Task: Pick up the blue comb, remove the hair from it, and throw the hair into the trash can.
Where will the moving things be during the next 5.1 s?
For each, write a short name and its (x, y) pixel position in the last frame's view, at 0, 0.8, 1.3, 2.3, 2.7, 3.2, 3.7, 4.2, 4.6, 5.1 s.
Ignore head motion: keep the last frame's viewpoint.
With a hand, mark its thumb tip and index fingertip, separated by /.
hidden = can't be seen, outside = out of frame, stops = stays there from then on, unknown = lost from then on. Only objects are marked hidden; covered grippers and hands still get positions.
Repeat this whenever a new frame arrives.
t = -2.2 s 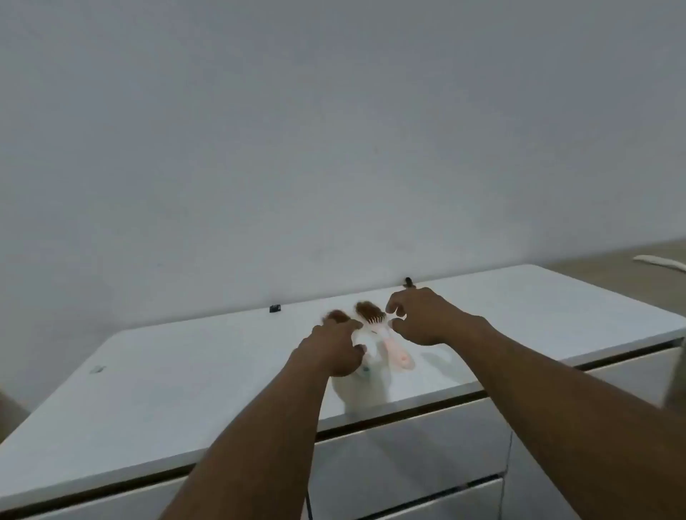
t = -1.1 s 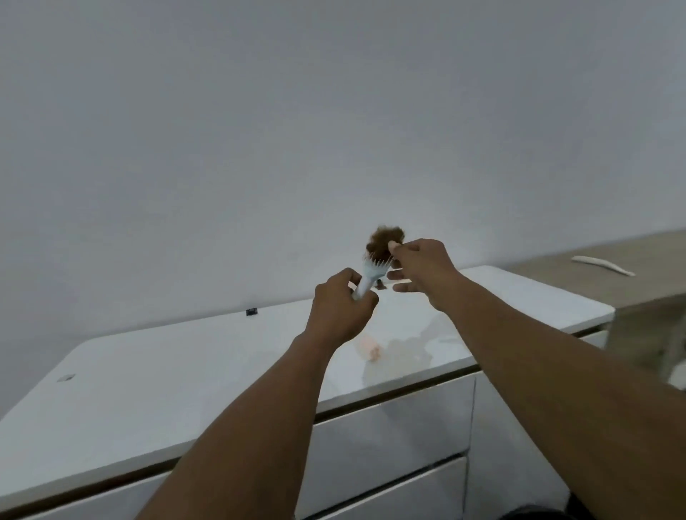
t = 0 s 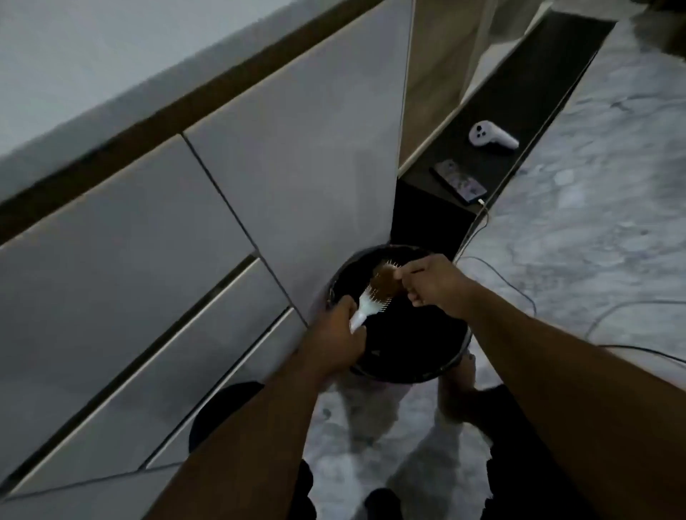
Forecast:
light blue comb: (364, 309) (372, 327) (371, 322) (366, 317) (363, 314) (365, 313) (362, 313) (362, 310) (367, 309) (360, 311)
brown hair clump: (385, 281) (386, 307) (388, 293) (383, 298) (389, 298) hidden hidden hidden hidden hidden
left hand: (363, 326)/(353, 318) (370, 340)/(366, 329) (369, 336)/(366, 325) (367, 333)/(362, 325) (362, 330)/(356, 320) (364, 328)/(358, 318) (360, 327)/(354, 316) (360, 324)/(354, 314) (367, 325)/(361, 315) (362, 327)/(357, 320)
right hand: (409, 277)/(397, 283) (395, 310)/(397, 309) (374, 295)/(391, 283) (372, 310)/(377, 297) (403, 293)/(392, 285) (374, 288)/(380, 301) (397, 277)/(394, 284) (388, 286)/(400, 294) (378, 285)/(377, 301) (404, 277)/(396, 290)

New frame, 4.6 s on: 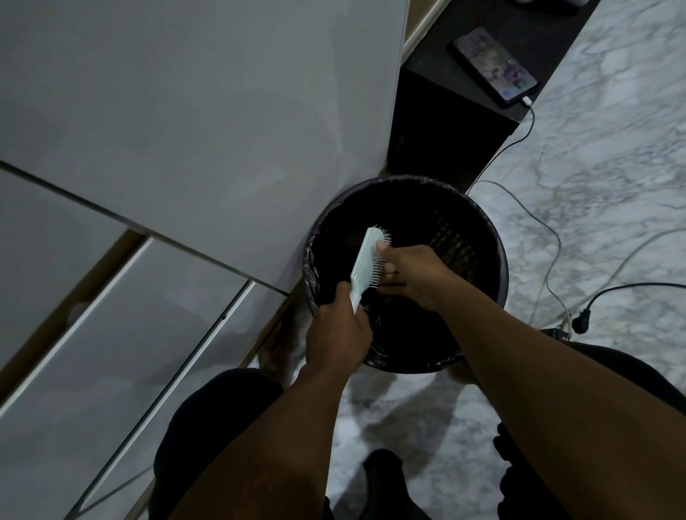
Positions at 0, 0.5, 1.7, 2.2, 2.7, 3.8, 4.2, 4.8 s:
left hand: (361, 303)/(352, 289) (354, 304)/(347, 294) (371, 300)/(364, 298) (362, 302)/(358, 300) stops
right hand: (375, 244)/(373, 263) (411, 229)/(400, 247) (366, 242)/(381, 236) (425, 220)/(407, 251) (386, 241)/(392, 263) (384, 239)/(394, 240) (361, 257)/(376, 252) (393, 240)/(403, 245)

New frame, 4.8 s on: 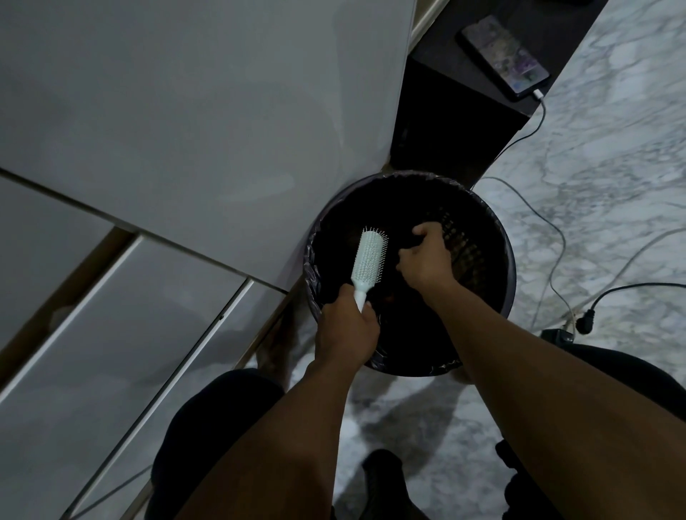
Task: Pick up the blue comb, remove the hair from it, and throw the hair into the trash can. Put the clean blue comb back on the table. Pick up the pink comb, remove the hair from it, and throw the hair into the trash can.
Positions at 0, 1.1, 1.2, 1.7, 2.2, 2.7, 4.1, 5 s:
light blue comb: (363, 283) (363, 282) (365, 279) (375, 192) hidden hidden hidden hidden
left hand: (366, 301)/(361, 300) (369, 298)/(360, 302) (371, 294)/(364, 302) (398, 235)/(380, 252) unknown
right hand: (397, 238)/(407, 244) (402, 251)/(400, 246) (391, 264)/(403, 228) (434, 155)/(426, 145) unknown

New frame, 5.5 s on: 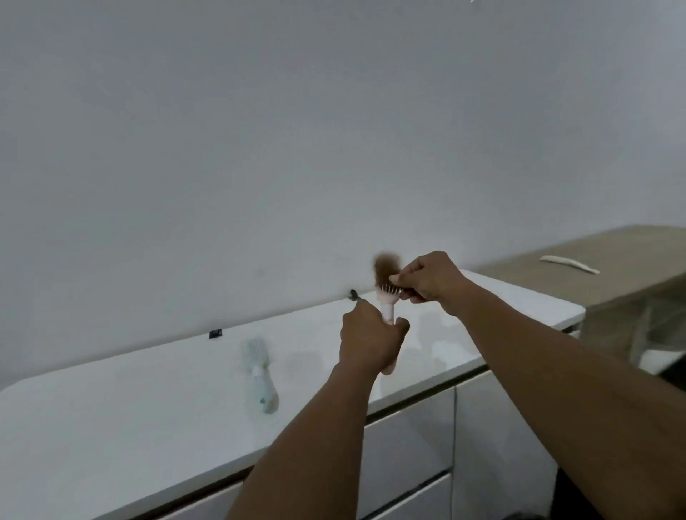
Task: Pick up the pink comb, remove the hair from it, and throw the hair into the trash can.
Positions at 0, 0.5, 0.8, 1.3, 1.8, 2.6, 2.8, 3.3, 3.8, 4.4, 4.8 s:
pink comb: (387, 307) (568, 441) outside outside outside outside outside outside outside outside outside
brown hair clump: (386, 268) (566, 396) (586, 519) outside outside outside outside outside outside outside outside
left hand: (400, 319)/(382, 323) (584, 466)/(561, 467) outside outside outside outside outside outside outside outside outside
right hand: (391, 282)/(401, 285) (582, 417)/(587, 420) outside outside outside outside outside outside outside outside outside

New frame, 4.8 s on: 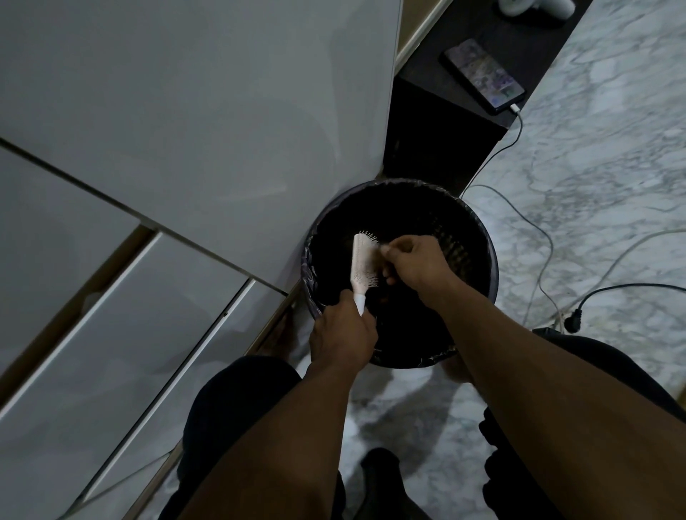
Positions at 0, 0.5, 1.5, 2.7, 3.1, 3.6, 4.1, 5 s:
left hand: (365, 307)/(353, 304) (365, 303)/(353, 301) (359, 298)/(344, 288) (369, 297)/(361, 303) (374, 303)/(371, 315) (378, 299)/(374, 311) (370, 301)/(365, 310) (373, 300)/(368, 311)
right hand: (382, 248)/(384, 257) (370, 258)/(385, 270) (374, 266)/(363, 263) (370, 246)/(376, 260) (349, 249)/(374, 236) (429, 216)/(406, 239) (371, 249)/(384, 268) (366, 254)/(378, 264)

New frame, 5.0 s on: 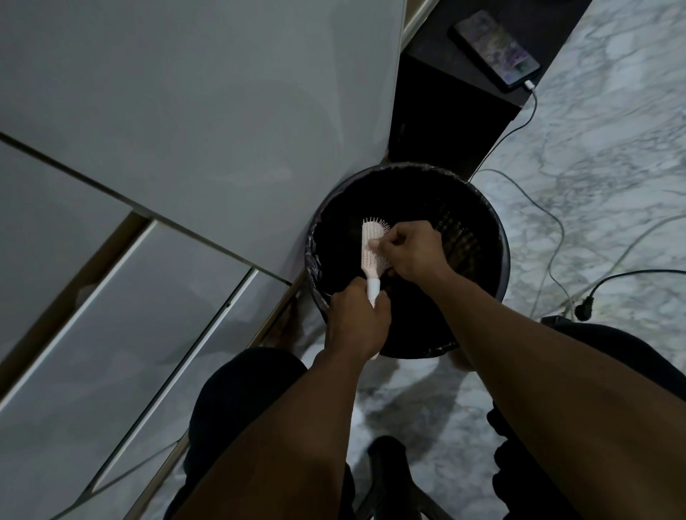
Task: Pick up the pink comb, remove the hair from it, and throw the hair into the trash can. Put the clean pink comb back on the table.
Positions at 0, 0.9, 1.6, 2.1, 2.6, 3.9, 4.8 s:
pink comb: (373, 274) (366, 269) (364, 270) (362, 190) hidden hidden hidden
left hand: (380, 289)/(375, 300) (373, 286)/(370, 294) (376, 283)/(370, 301) (387, 213)/(364, 259) unknown
right hand: (372, 242)/(384, 251) (382, 238)/(382, 259) (396, 249)/(404, 258) (422, 182)/(438, 184) unknown

